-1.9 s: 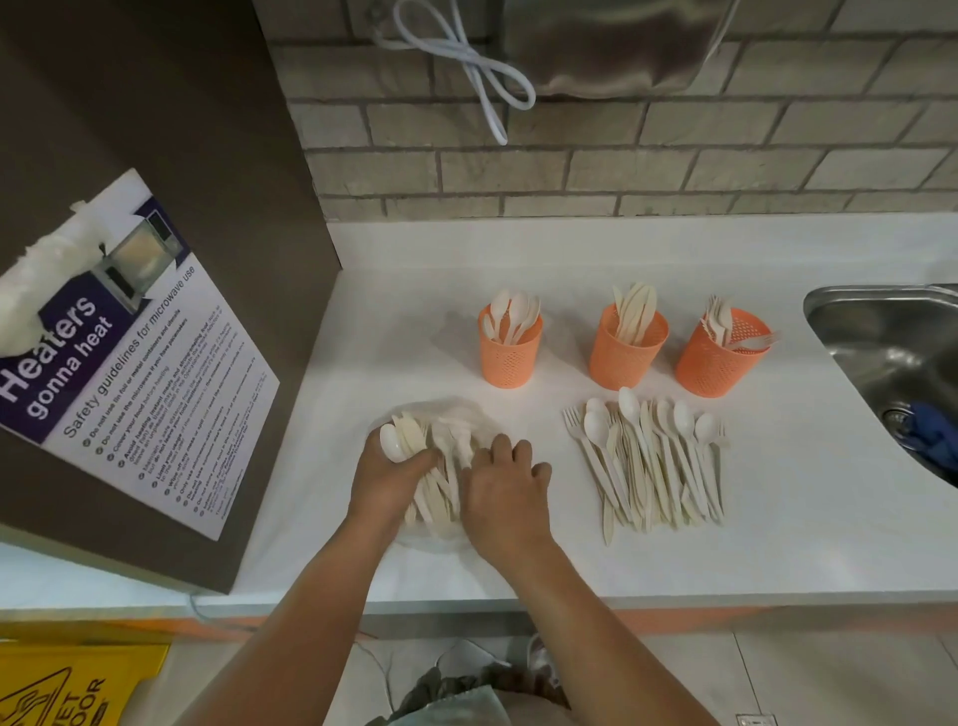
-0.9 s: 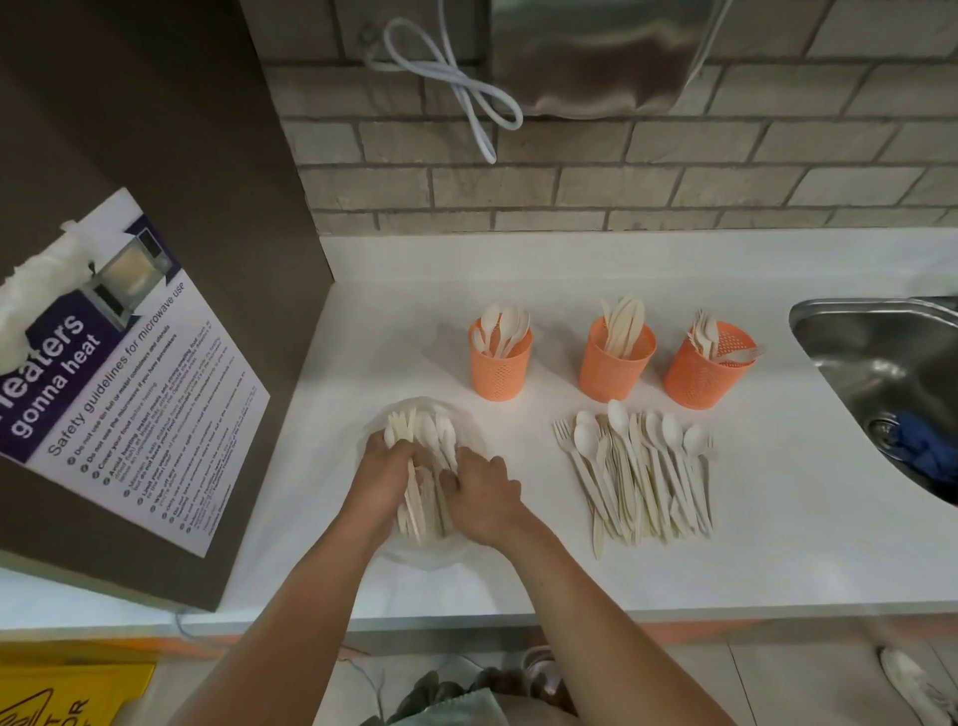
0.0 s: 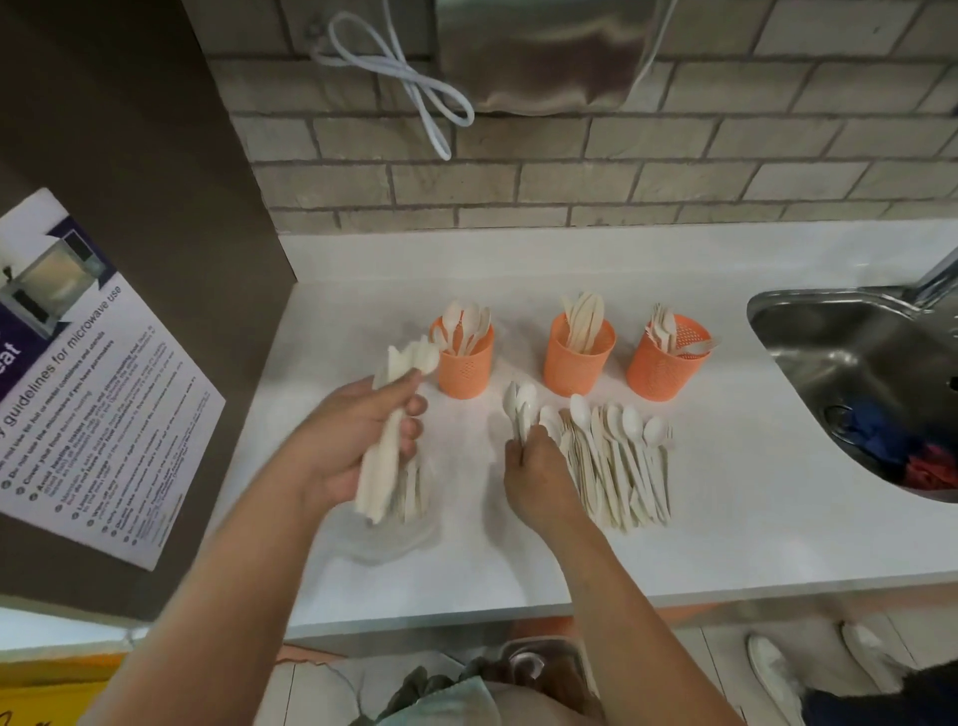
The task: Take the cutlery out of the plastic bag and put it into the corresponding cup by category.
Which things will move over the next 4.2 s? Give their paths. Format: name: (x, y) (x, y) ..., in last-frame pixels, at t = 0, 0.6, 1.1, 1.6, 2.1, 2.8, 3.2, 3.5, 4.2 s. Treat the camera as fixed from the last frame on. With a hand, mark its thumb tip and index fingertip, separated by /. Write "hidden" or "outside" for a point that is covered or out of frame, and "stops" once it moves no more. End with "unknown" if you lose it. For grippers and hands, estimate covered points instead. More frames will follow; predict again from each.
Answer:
pile of white cutlery: (614, 464) (614, 464) (554, 468) (556, 467) (576, 469) stops
bunch of mixed white cutlery: (391, 427) (515, 468) hidden hidden hidden hidden hidden hidden hidden
bunch of white spoons: (522, 419) (550, 430) hidden hidden hidden hidden hidden hidden hidden
left hand: (428, 376)/(433, 378) (536, 449)/(491, 423) (552, 465)/(500, 426) (549, 465)/(504, 441) (583, 438)/(552, 405) (571, 421)/(528, 393) (496, 461)/(470, 453) (500, 458)/(474, 437) (443, 445)/(446, 427)
right hand: (516, 438)/(519, 449) (535, 475)/(536, 432) (632, 433)/(636, 406) (624, 455)/(625, 427) (626, 461)/(622, 435) (645, 445)/(648, 409) (642, 445)/(638, 406) (632, 439)/(626, 399) (609, 438)/(584, 414)

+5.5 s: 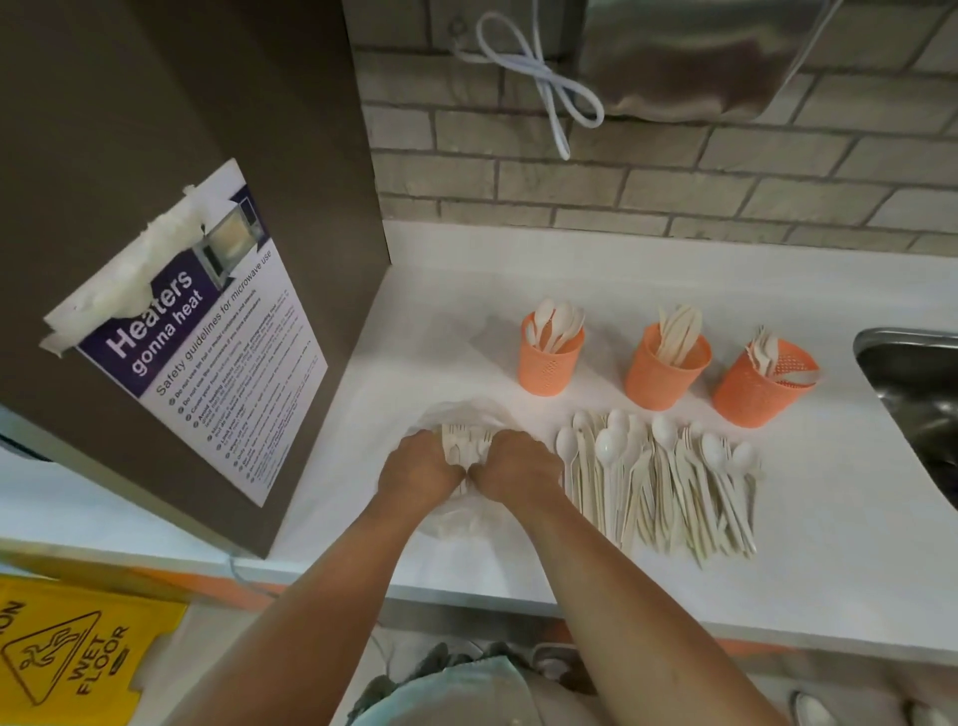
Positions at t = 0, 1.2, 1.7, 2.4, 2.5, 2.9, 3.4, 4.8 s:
clear plastic bag: (461, 472) (465, 491) (461, 487) (456, 496) (461, 496) (449, 493) (422, 421) (422, 421)
bunch of white forks: (454, 448) (460, 447) (454, 447) (447, 476) (451, 469) (434, 466) (436, 439) (578, 478)
small bunch of white forks: (479, 448) (491, 448) (481, 459) (503, 459) (508, 460) (490, 471) (608, 375) (621, 463)
left hand: (452, 464)/(447, 457) (472, 472)/(444, 464) (457, 459)/(444, 458) (457, 496)/(448, 487) (463, 487)/(451, 472) (454, 478)/(450, 400) (435, 453)/(428, 442) (572, 473)/(562, 432)
right hand: (479, 469)/(493, 461) (484, 468)/(477, 472) (476, 466)/(486, 469) (490, 451)/(490, 460) (490, 439)/(493, 451) (475, 465)/(484, 450) (585, 364)/(587, 362) (637, 469)/(631, 434)

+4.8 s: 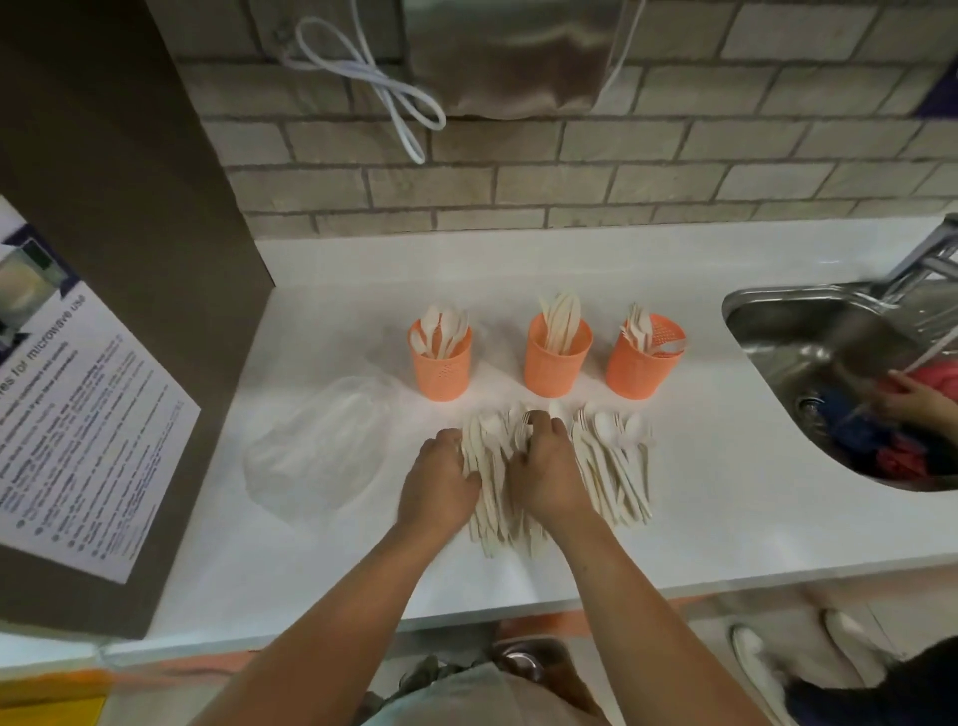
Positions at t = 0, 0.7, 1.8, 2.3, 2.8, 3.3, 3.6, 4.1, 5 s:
pile of white cutlery: (576, 472) (564, 474) (526, 473) (543, 474) (546, 471) (547, 468) (542, 470) (533, 473) (549, 470)
left hand: (474, 475)/(462, 436) (489, 465)/(462, 438) (489, 451)/(439, 410) (536, 471)/(442, 418) (500, 461)/(441, 408) (491, 461)/(471, 435) (484, 455)/(430, 432) (472, 463)/(424, 430) (530, 467)/(467, 424)
right hand: (534, 459)/(526, 426) (532, 454)/(528, 420) (535, 454)/(543, 432) (591, 461)/(621, 448) (612, 470)/(629, 439) (591, 466)/(588, 430) (591, 461)/(592, 426) (574, 460)/(583, 440) (584, 469)/(615, 450)

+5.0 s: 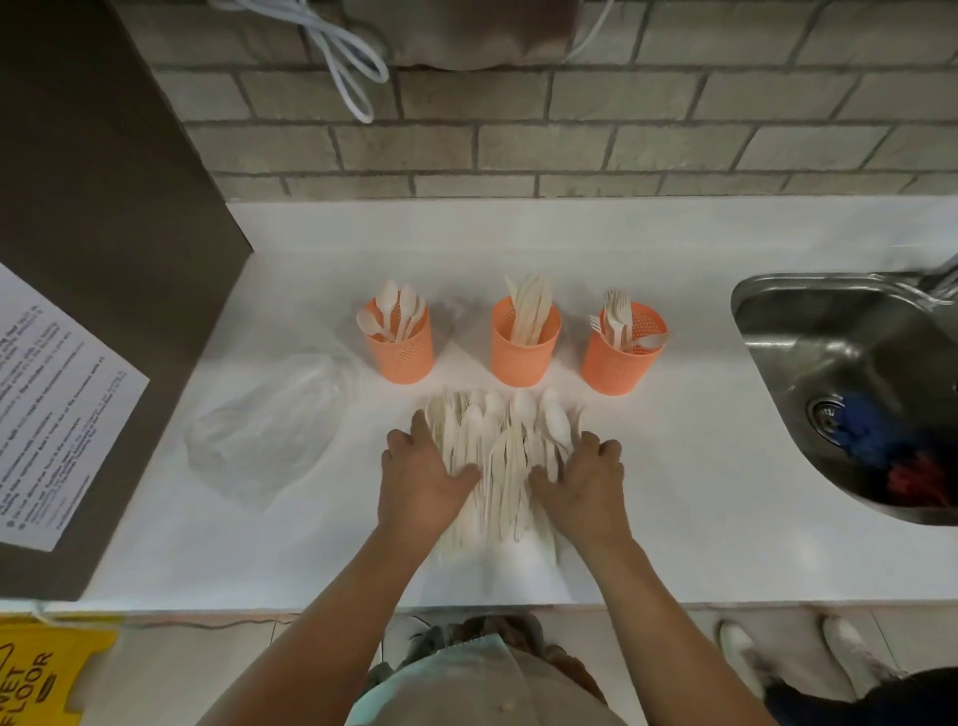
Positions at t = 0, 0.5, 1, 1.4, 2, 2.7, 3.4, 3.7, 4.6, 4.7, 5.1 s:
left hand: (476, 463)/(416, 412) (431, 445)/(391, 413) (439, 438)/(408, 396) (454, 439)/(413, 397) (466, 598)/(433, 457) (441, 531)/(417, 450) (548, 485)/(544, 436) (539, 470)/(535, 439) (454, 463)/(404, 453) (451, 462)/(404, 453) (429, 459)/(393, 461)
right hand: (536, 469)/(575, 450) (582, 470)/(600, 450) (583, 457)/(591, 429) (559, 459)/(591, 422) (532, 513)/(547, 458) (430, 429)/(435, 389) (600, 476)/(610, 490) (622, 466)/(621, 474) (476, 401)/(486, 394) (475, 385)/(487, 383) (435, 378)/(446, 385)

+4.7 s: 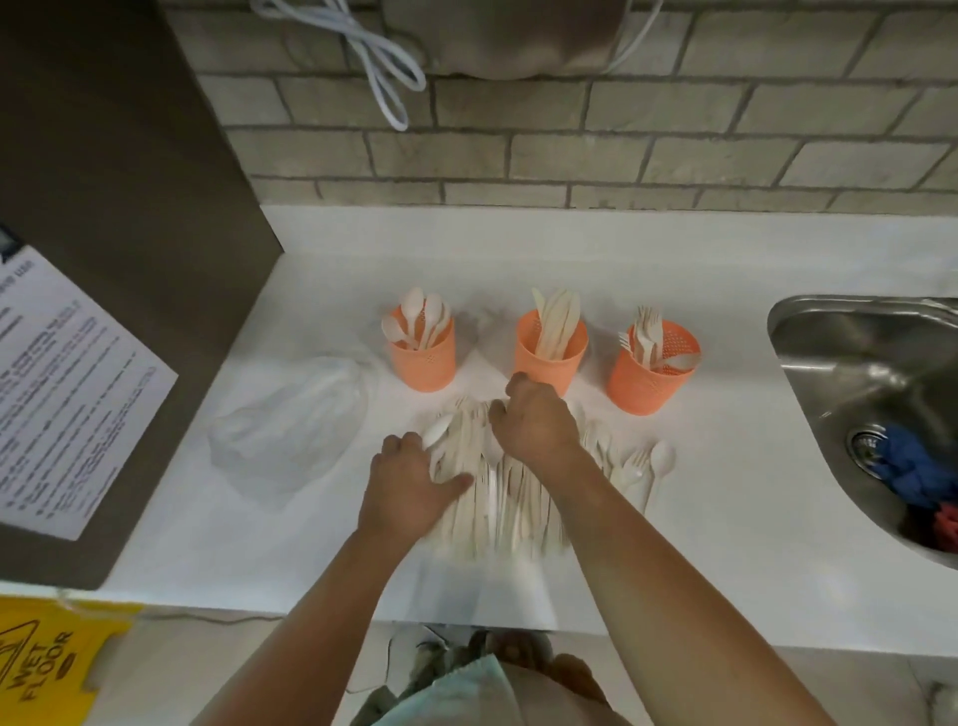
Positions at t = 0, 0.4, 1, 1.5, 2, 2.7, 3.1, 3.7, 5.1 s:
white plastic spoon: (433, 436) (415, 435) (421, 435) (423, 433) (444, 357) (526, 374) (494, 310) (401, 276) (447, 346)
white plastic fork: hidden hidden (464, 403) (470, 380) (496, 381) (545, 367) (498, 310) (415, 273) (465, 340)
white plastic knife: hidden hidden hidden (471, 408) (504, 408) (540, 390) (502, 407) (526, 384) (514, 351)
white plastic knife: hidden hidden hidden (456, 403) (482, 422) (538, 382) (491, 316) (425, 304) (442, 362)
left hand: (470, 475)/(422, 464) (447, 471)/(411, 471) (454, 473)/(413, 471) (460, 473)/(416, 462) (498, 386)/(474, 366) (560, 402)/(531, 385) (526, 342)/(531, 342) (434, 257)/(431, 294) (480, 338)/(499, 348)
right hand: (498, 398)/(510, 396) (457, 388)/(467, 396) (484, 376)/(480, 378) (496, 338)/(493, 333) (522, 335)/(520, 330) (566, 399)/(561, 395) (522, 449)/(508, 416) (554, 420)/(529, 414) (542, 292)/(541, 309)

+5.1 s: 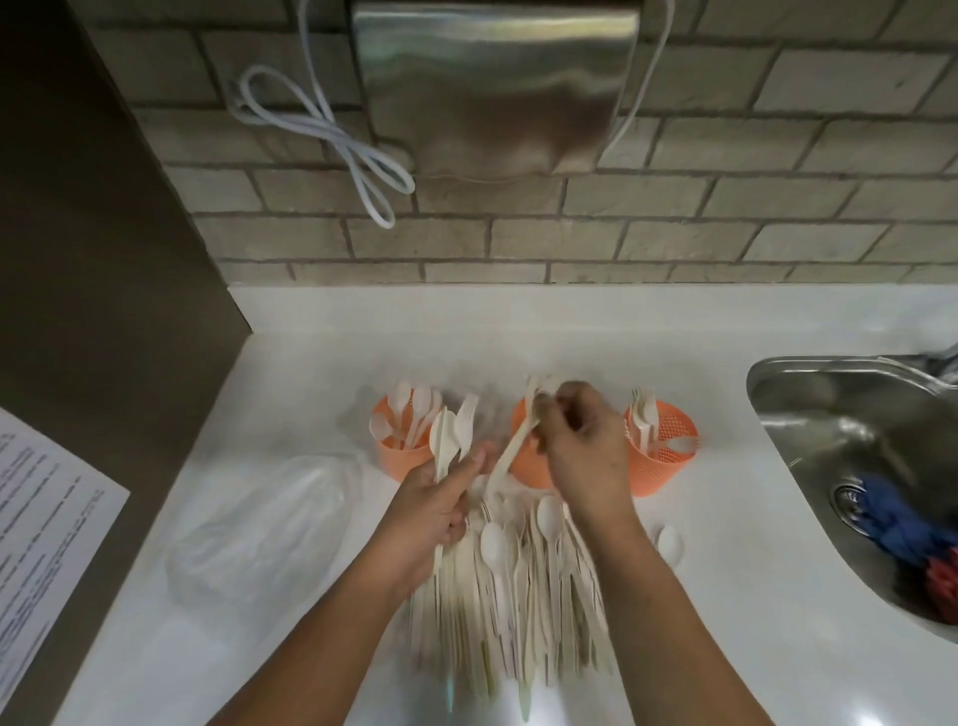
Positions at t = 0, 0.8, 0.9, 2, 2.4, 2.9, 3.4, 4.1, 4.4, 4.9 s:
white plastic spoon: (445, 454) (478, 453) (484, 454) (576, 464) (558, 474) (508, 567) (451, 496) (371, 376) (418, 428) (418, 428)
white plastic fork: (463, 442) (497, 446) (513, 449) (626, 427) (644, 425) stops
white plastic knife: (512, 446) (550, 404) stops
white plastic knife: (440, 472) (463, 458) (468, 458) (545, 465) (520, 467) (517, 499) (580, 371) (562, 416) stops
left hand: (481, 445)/(499, 450) (506, 437)/(524, 460) (511, 438)/(529, 455) (597, 455)/(607, 459) (558, 457)/(586, 456) (526, 493)/(546, 514) (450, 482)/(472, 474) (364, 326)/(364, 298) (395, 375)/(391, 340) (489, 620)/(464, 569)
right hand: (543, 392)/(545, 412) (519, 417)/(520, 415) (539, 416)/(540, 412) (674, 399)/(674, 390) (699, 410)/(691, 384) (518, 454)/(511, 457) (629, 342)/(625, 326) (604, 461)/(596, 426) (642, 512)/(635, 476) (642, 704)/(678, 684)

